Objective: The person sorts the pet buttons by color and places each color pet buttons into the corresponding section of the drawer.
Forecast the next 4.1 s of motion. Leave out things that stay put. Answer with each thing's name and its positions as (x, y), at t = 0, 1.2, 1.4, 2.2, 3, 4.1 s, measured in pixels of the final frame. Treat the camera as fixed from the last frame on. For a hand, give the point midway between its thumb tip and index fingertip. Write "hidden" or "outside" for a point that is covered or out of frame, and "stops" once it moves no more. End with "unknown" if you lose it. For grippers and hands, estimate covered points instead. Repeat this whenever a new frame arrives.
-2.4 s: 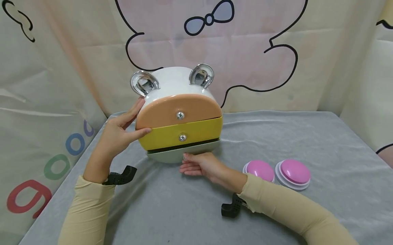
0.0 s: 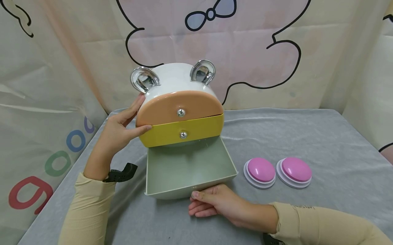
right hand: (193, 200) (208, 221) (225, 219) (268, 166) (265, 167) (263, 170)

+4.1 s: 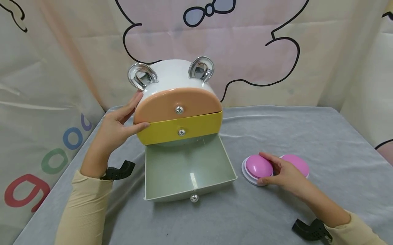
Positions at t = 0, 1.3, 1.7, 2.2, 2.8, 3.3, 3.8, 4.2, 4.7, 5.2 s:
pink pet button: (258, 169) (221, 155) (211, 158) (208, 160) (206, 162) (206, 164) (189, 179) stops
right hand: (261, 167) (225, 153) (214, 155) (211, 158) (210, 162) (208, 164) (210, 162) (220, 155) (262, 156) (288, 154)

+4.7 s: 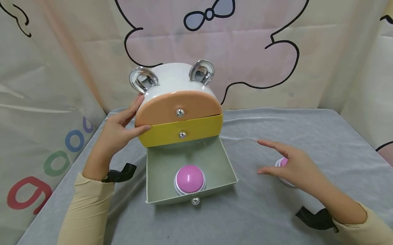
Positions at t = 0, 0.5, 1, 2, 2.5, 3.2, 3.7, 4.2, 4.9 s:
pink pet button: (289, 169) (289, 169) (289, 169) (294, 170) (276, 160) (219, 155) (208, 158) (203, 158) (197, 150)
right hand: (262, 157) (287, 155) (295, 157) (296, 168) (281, 157) (220, 153) (207, 158) (206, 159) (198, 215)

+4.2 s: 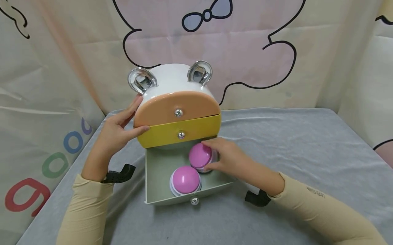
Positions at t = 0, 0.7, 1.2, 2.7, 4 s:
green plastic drawer: (188, 171) (188, 171) (188, 171) (184, 157) (181, 148)
pink pet button: (201, 157) (195, 149) (195, 149) (195, 149) hidden
right hand: (205, 159) (197, 215) (197, 202) (189, 170) (184, 152)

